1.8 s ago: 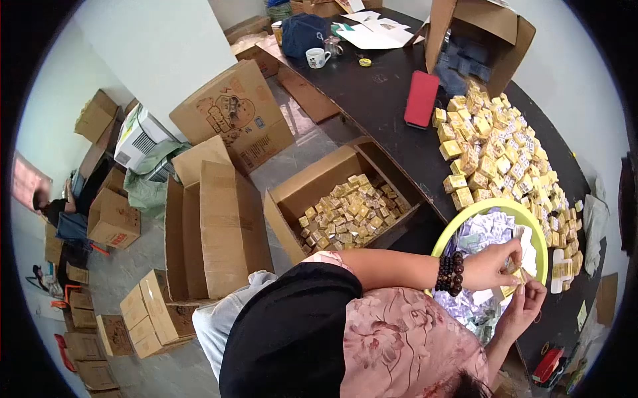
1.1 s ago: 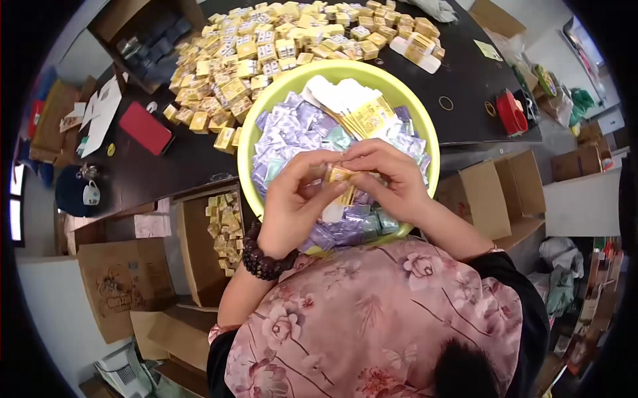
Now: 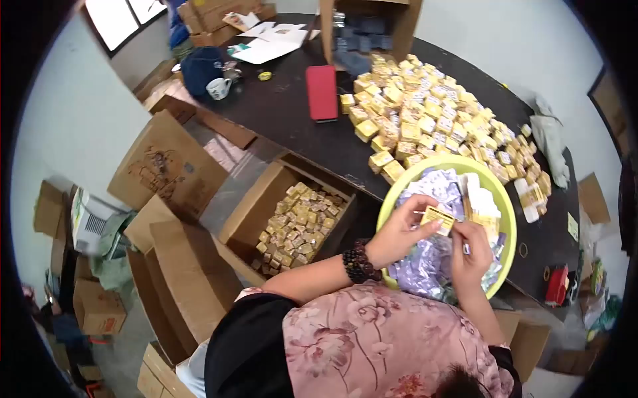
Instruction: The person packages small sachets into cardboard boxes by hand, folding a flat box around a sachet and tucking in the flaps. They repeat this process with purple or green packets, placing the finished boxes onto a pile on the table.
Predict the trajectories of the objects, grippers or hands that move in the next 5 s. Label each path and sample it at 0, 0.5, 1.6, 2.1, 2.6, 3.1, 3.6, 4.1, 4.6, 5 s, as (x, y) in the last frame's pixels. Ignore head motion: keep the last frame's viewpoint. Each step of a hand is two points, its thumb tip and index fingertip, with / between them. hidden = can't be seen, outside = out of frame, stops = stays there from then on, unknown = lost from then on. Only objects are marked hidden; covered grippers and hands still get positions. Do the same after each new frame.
small yellow cardboard box: (437, 221) (441, 245) (453, 249) (445, 249) hidden hidden hidden hidden hidden hidden
small yellow cardboard box: (485, 221) (485, 221) (485, 221) (485, 221) (493, 224) (455, 227) (458, 229) (450, 247) stops
left hand: (436, 227)/(438, 206) (433, 223)/(442, 228) (449, 242)/(455, 228) (444, 239)/(451, 229) (365, 191)/(364, 171) (454, 228)/(454, 199) (450, 246)/(452, 209) (443, 262)/(452, 239) (447, 252)/(452, 226) (449, 254)/(454, 222)
right hand: (457, 232)/(458, 227) (452, 256)/(452, 241) (459, 253)/(464, 242) (445, 262)/(453, 246) (492, 227)/(510, 220) (469, 242)/(468, 234) (454, 251)/(472, 226) (455, 259)/(463, 234) (455, 251)/(460, 243) (457, 246)/(460, 237)

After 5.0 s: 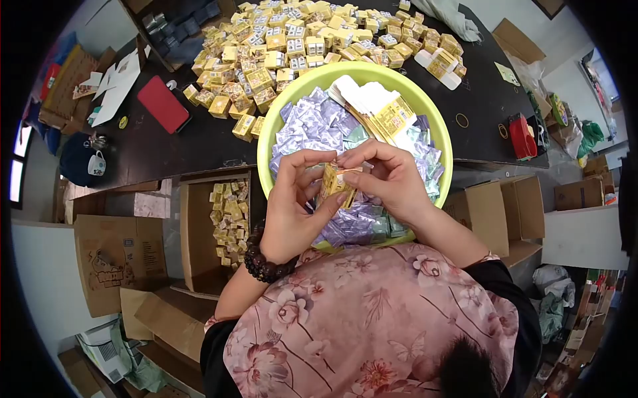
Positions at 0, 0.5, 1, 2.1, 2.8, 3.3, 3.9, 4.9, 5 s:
small yellow cardboard box: (339, 184) (342, 195) (292, 165) (326, 177) (343, 197) (346, 196) (337, 199) hidden hidden
small yellow cardboard box: (394, 116) (394, 116) (394, 116) (394, 116) (394, 116) (394, 116) (394, 116) (332, 161) (342, 165)
small purple sachet: hidden hidden (346, 119) (335, 169) hidden hidden hidden hidden hidden
left hand: (343, 195)/(324, 156) (341, 196)/(338, 165) (269, 158)/(273, 136) (297, 166)/(311, 159) (338, 197)/(355, 181) (345, 200)/(346, 164) (331, 190)/(341, 164) (338, 162)/(338, 138) (351, 174)/(348, 145)
right hand: (348, 179)/(346, 166) (353, 189)/(345, 176) (359, 138)/(349, 132) (359, 178)/(341, 169) (351, 223)/(359, 210) (353, 201)/(355, 190) (343, 205)/(335, 188) (377, 164)/(367, 160) (367, 180)/(359, 167)

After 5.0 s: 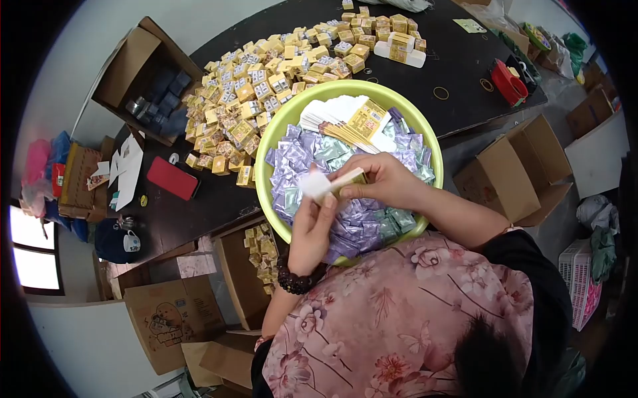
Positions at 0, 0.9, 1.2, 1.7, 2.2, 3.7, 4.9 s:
small yellow cardboard box: (334, 183) (327, 187) (327, 196) (327, 208) (332, 214) (303, 193) (327, 215)
left hand: (327, 194)/(321, 168) (315, 201)/(305, 176) (325, 205)/(310, 175) (323, 210)/(308, 190) (329, 213)/(310, 184) (295, 203)/(292, 182) (312, 219)/(318, 191)
right hand: (345, 194)/(335, 184) (336, 200)/(322, 167) (339, 203)/(330, 172) (334, 208)/(329, 197) (337, 205)/(332, 198) (338, 182)/(324, 181) (326, 220)/(326, 205)

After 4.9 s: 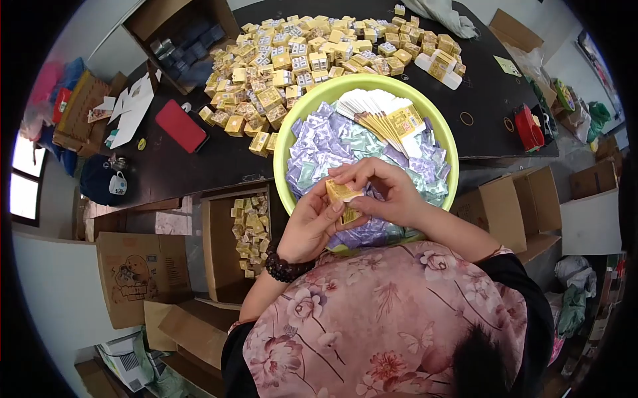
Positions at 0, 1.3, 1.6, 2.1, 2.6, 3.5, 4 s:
small yellow cardboard box: (404, 121) (393, 129) (349, 167) (352, 172) (348, 191) (350, 193) (289, 170)
left hand: (339, 199)/(347, 174) (346, 170)/(340, 149) (340, 167)/(333, 142) (347, 187)/(337, 154) (347, 189)/(330, 161) (351, 191)/(352, 167) (280, 171)/(278, 145)
right hand: (352, 203)/(357, 188) (410, 123)/(408, 118) (373, 176)/(363, 169) (366, 188)/(364, 159) (364, 189)/(367, 180) (365, 189)/(353, 173) (367, 185)/(367, 176)

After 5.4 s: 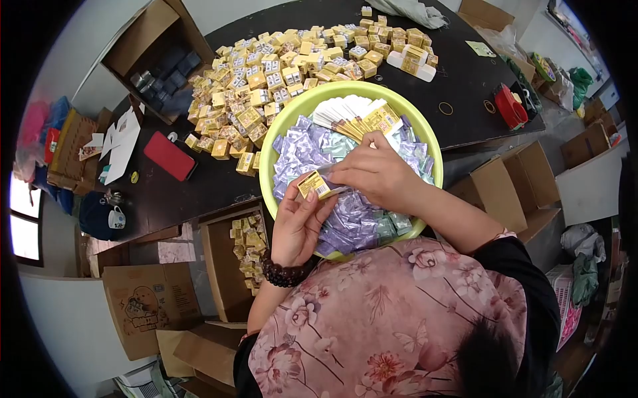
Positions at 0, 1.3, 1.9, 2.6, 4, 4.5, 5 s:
small yellow cardboard box: (314, 185) (326, 199) (264, 203) hidden hidden hidden hidden
small yellow cardboard box: (381, 119) (381, 119) (349, 110) (311, 102) (305, 167) (311, 182) hidden
left hand: (312, 192)/(314, 174) (315, 198)/(322, 169) (264, 211)/(263, 181) (278, 147)/(258, 123) (306, 174)/(294, 142) (302, 169)/(304, 146) (253, 82)/(217, 71)
right hand: (350, 180)/(337, 177) (335, 198)/(336, 186) (328, 118)/(322, 102) (324, 94)/(320, 62) (333, 162)/(314, 154) (328, 172)/(310, 157) (374, 134)/(389, 101)

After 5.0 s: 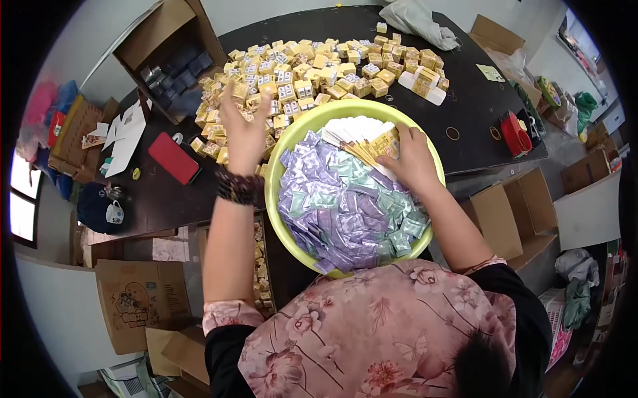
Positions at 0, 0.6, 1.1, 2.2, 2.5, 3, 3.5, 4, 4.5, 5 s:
small yellow cardboard box: (386, 145) (400, 150) (371, 225) (358, 243) (365, 240) (365, 239) (338, 213) (346, 222) (351, 238) (350, 236)
small green sachet: hidden hidden hidden hidden hidden hidden (416, 169) (354, 209) hidden hidden
left hand: (268, 96)/(232, 80) (280, 198)/(262, 181) (336, 205)/(330, 181) (345, 234)/(332, 207) (353, 236)/(333, 204) (342, 232)/(339, 201) (316, 205)/(319, 186) (328, 211)/(328, 192) (315, 209)/(328, 201) (339, 226)/(348, 207)
right hand: (382, 158)/(400, 126) (384, 157)/(402, 127) (371, 195)/(370, 187) (354, 227)/(351, 215) (353, 226)/(352, 213) (381, 207)/(379, 193) (416, 171)/(417, 167) (358, 211)/(357, 203) (361, 231)/(348, 220) (354, 226)/(359, 217)

